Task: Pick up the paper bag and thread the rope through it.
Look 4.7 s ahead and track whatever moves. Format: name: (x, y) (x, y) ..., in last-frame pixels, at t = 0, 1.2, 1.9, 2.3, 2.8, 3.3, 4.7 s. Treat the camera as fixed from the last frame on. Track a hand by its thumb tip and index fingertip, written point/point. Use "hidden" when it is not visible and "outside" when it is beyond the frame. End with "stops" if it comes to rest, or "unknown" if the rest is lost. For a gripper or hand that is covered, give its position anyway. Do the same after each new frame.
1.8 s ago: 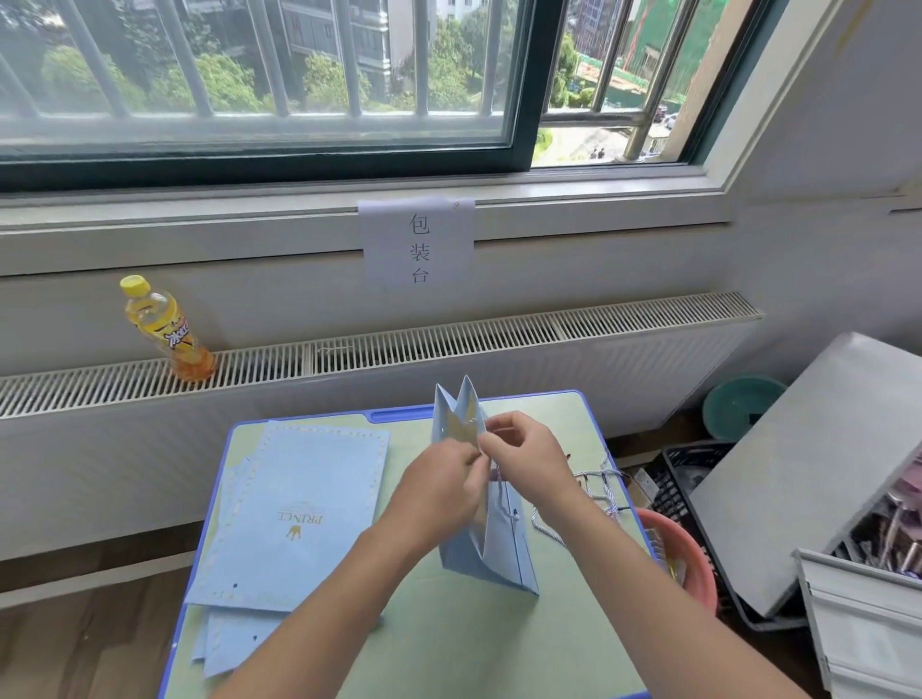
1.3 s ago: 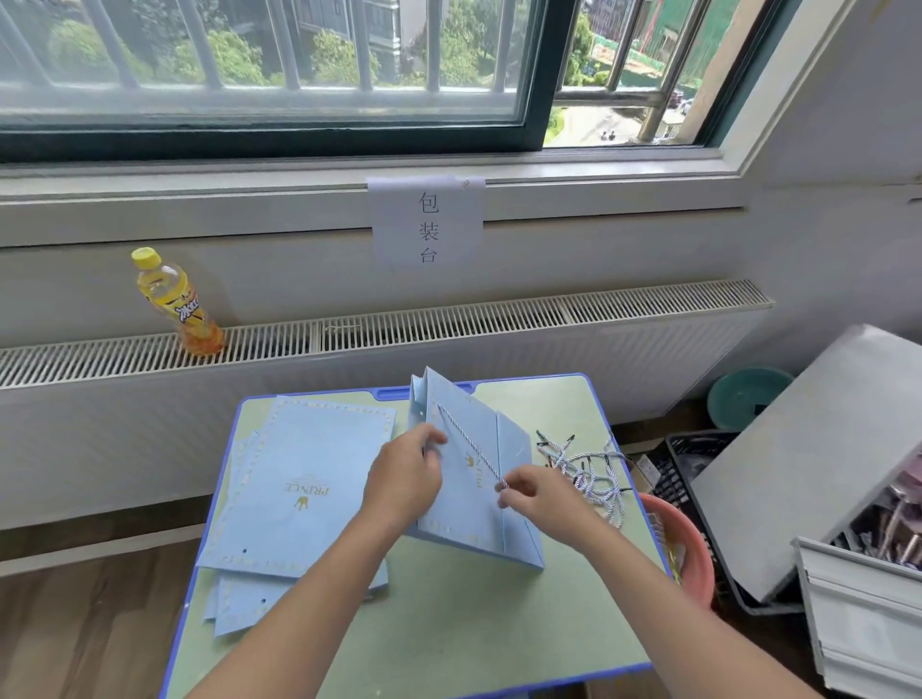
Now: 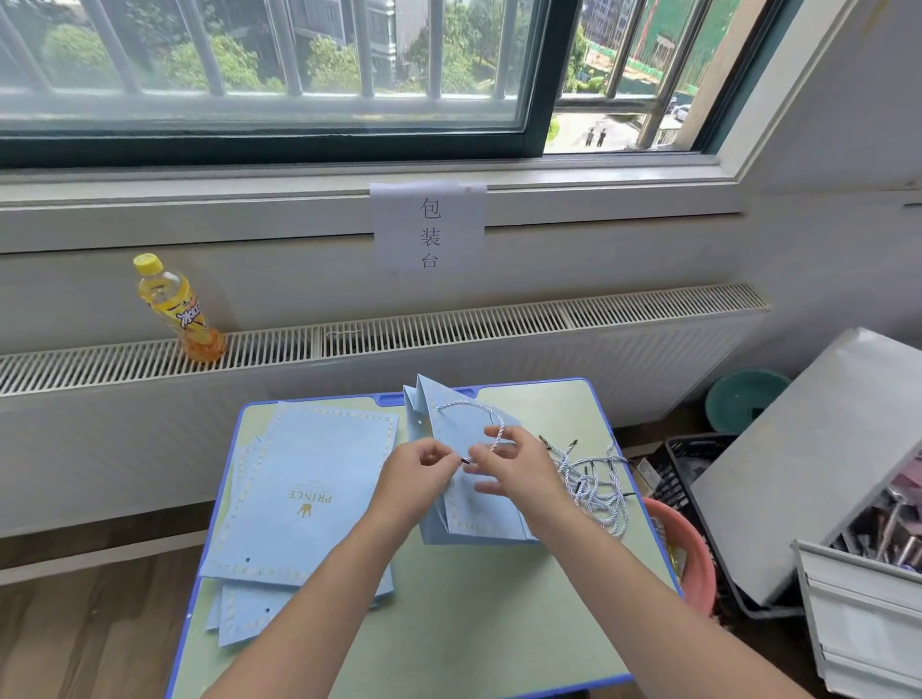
light blue paper gift bag: (473, 468) (457, 448) (472, 447) (469, 447) (479, 428) (475, 442) (481, 525)
blue-white twisted rope handle: (487, 414) (466, 430) (507, 463) (498, 470) (498, 445) (512, 404) hidden
left hand: (455, 455)/(461, 465) (447, 464)/(441, 411) (475, 470)/(476, 484) (467, 467)/(471, 475) (478, 424)/(461, 444) (482, 410)/(503, 397) (422, 464)/(447, 457)
right hand: (470, 448)/(482, 434) (449, 484)/(460, 471) (504, 470)/(499, 458) (505, 468)/(501, 468) (536, 427)/(525, 433) (543, 384)/(528, 383) (550, 445)/(547, 449)

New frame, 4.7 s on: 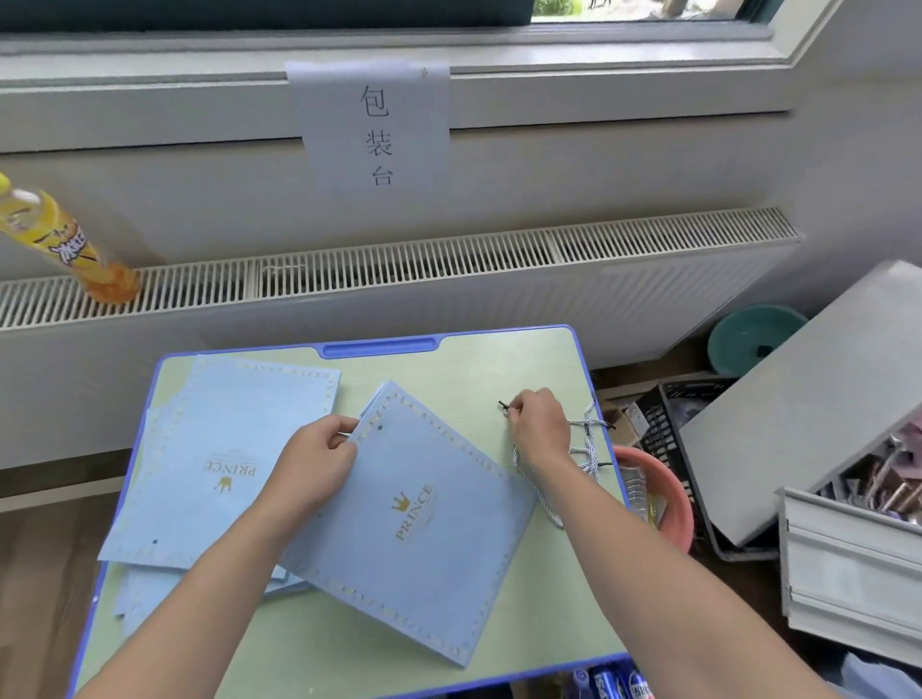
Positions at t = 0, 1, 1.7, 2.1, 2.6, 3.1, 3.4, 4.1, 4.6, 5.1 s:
light blue paper gift bag: (413, 519) (392, 541) (416, 508) (421, 489) (446, 497) (424, 465) (410, 475) (406, 485) (408, 479) (413, 478)
blue-white twisted rope handle: (521, 464) (397, 430) (396, 406) (419, 402) (423, 419) (439, 440) (425, 442) (432, 410) (439, 409) (446, 404)
left hand: (344, 446)/(376, 437) (362, 450)/(400, 434) (384, 398)/(393, 395) (376, 419)/(386, 412) (412, 431)/(406, 469) (361, 434)/(366, 429) (358, 449)/(374, 413) (395, 454)/(405, 463) (406, 451)/(401, 457) (395, 446)/(400, 460)
right hand: (518, 407)/(515, 410) (400, 428)/(395, 434) (410, 429)/(391, 413) (449, 408)/(456, 413) (430, 404)/(416, 409) (460, 481)/(451, 477) (446, 452)/(442, 460) (432, 415)/(429, 427) (434, 420)/(432, 433) (443, 430)/(448, 433)

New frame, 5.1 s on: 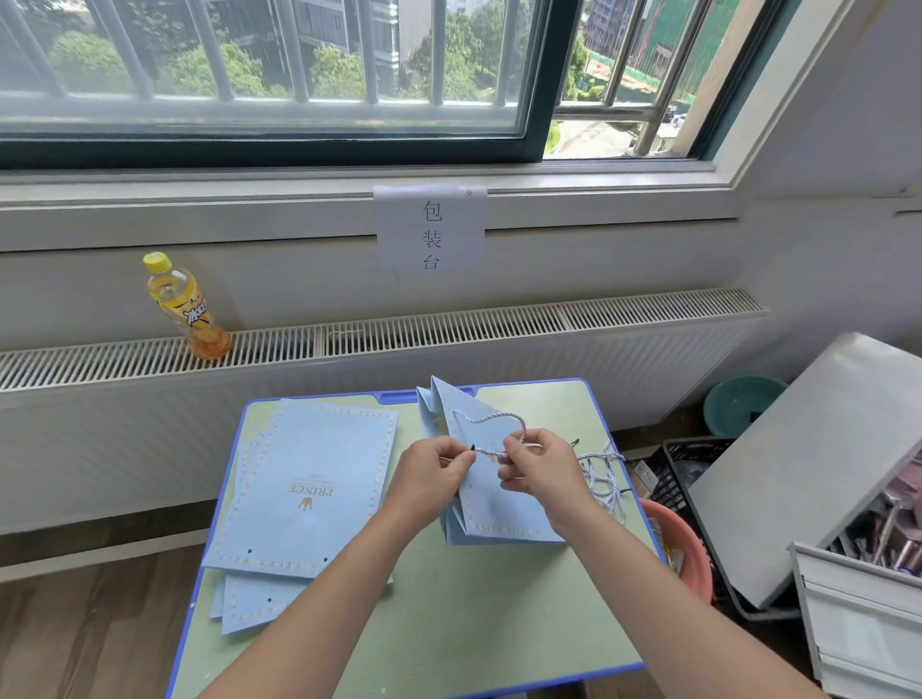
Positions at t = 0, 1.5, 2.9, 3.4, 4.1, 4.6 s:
light blue paper gift bag: (484, 476) (478, 462) (477, 457) (482, 451) (481, 459) (462, 451)
blue-white twisted rope handle: (507, 418) (498, 441) (499, 471) (486, 426) (522, 457) (469, 426)
left hand: (469, 451)/(473, 461) (476, 480)/(465, 430) (472, 478)/(479, 487) (470, 442)/(479, 436) (480, 453)/(497, 429) (438, 442)/(431, 451)
right hand: (505, 439)/(507, 443) (494, 487)/(499, 497) (524, 464)/(521, 468) (497, 471)/(494, 456) (529, 438)/(519, 432) (466, 482)/(466, 477)

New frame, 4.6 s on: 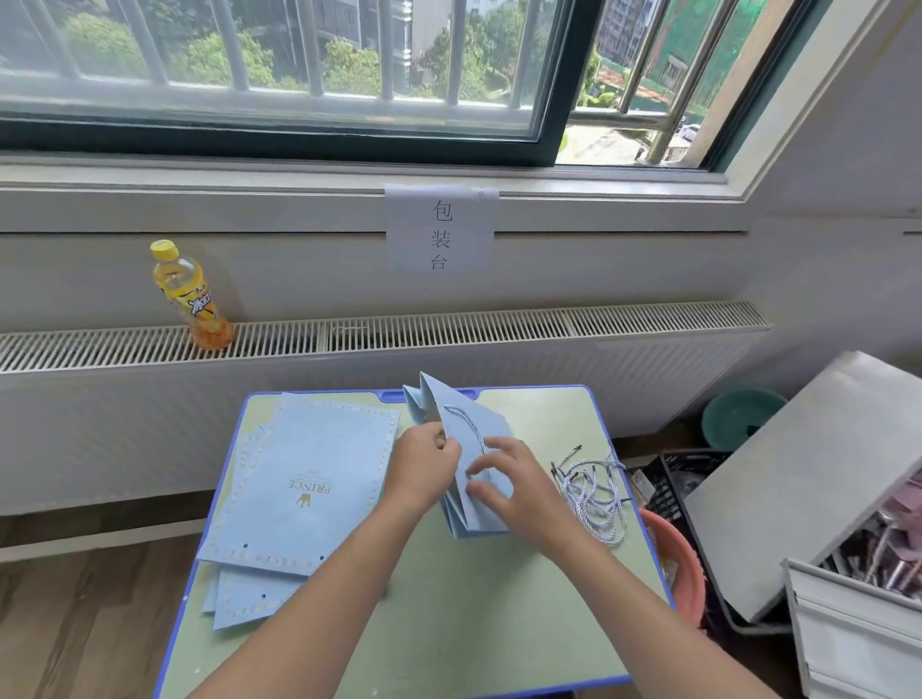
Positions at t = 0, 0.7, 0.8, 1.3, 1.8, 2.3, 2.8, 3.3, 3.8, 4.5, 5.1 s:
light blue paper gift bag: (467, 454) (469, 440) (476, 438) (495, 427) (515, 420) (526, 417) (522, 420) (524, 419) (506, 450) (461, 391) (483, 492)
blue-white twisted rope handle: hidden hidden hidden (473, 451) (490, 439) (467, 448) (492, 421) (501, 444) (510, 469) (450, 367) hidden
blue-white twisted rope handle: (474, 429) hidden hidden hidden hidden hidden hidden hidden hidden hidden (478, 469)
left hand: (442, 444)/(435, 453) (447, 412)/(463, 420) (451, 412)/(470, 395) (454, 389)/(458, 389) (461, 415)/(466, 407) (478, 464)/(480, 471) (506, 449)/(508, 426) (537, 434)/(541, 425) (474, 376)/(469, 359) (485, 451)/(481, 392) (426, 469)/(413, 446)
right hand: (469, 486)/(469, 481) (472, 442)/(473, 430) (489, 434)/(482, 420) (526, 425)/(506, 404) (549, 418)/(530, 394) (569, 415)/(548, 392) (560, 416)/(540, 395) (533, 418)/(523, 391) (573, 416)/(555, 403) (507, 364)/(505, 369) (538, 486)/(544, 476)

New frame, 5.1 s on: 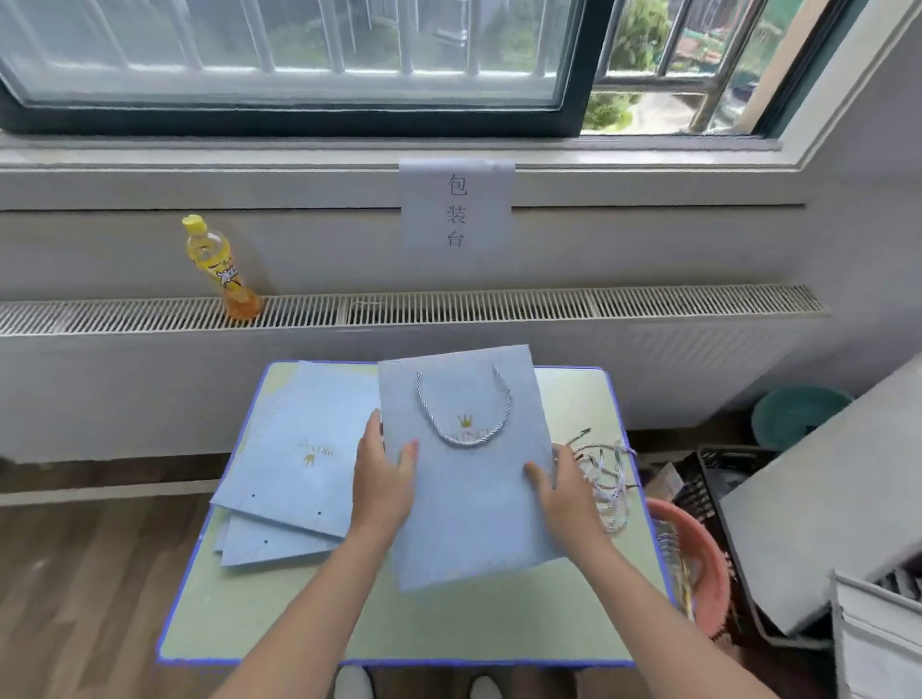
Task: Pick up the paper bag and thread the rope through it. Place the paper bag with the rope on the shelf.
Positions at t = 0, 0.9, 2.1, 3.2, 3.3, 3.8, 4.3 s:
light blue paper gift bag: (468, 464) (480, 503) (401, 458) outside outside outside hidden
blue-white twisted rope handle: (465, 441) (477, 483) (400, 434) outside outside hidden hidden
left hand: (411, 437)/(402, 414) (472, 499)/(457, 465) (332, 474)/(319, 454) outside outside unknown
right hand: (527, 462)/(535, 453) (488, 491)/(493, 455) (448, 442)/(455, 404) outside outside outside unknown

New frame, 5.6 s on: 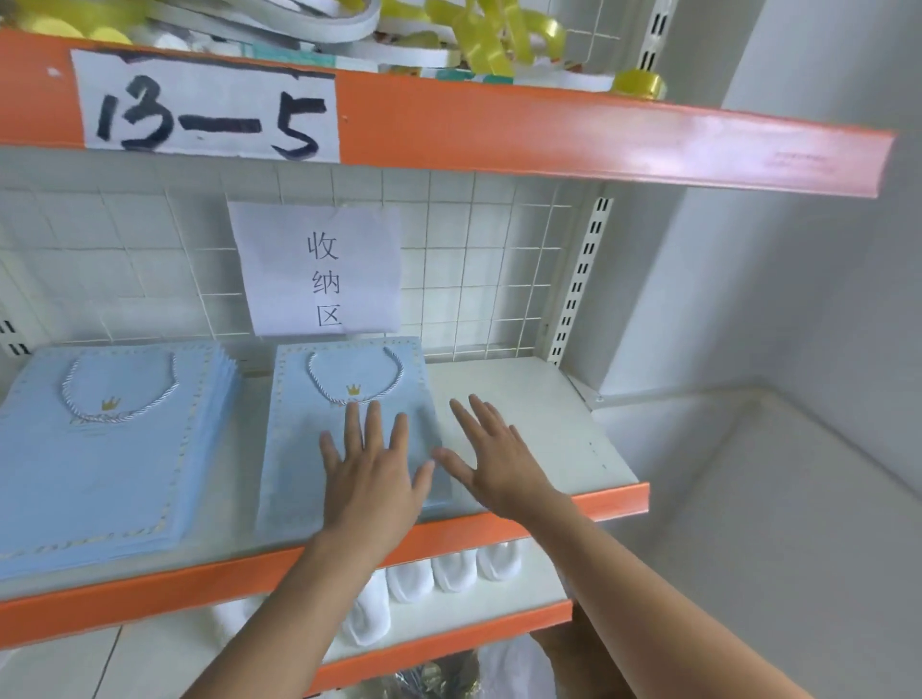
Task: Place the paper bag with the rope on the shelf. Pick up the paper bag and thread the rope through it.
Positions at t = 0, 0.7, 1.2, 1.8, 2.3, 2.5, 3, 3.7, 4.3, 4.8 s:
left hand: (432, 457)/(401, 408) outside unknown
right hand: (435, 450)/(457, 399) outside unknown

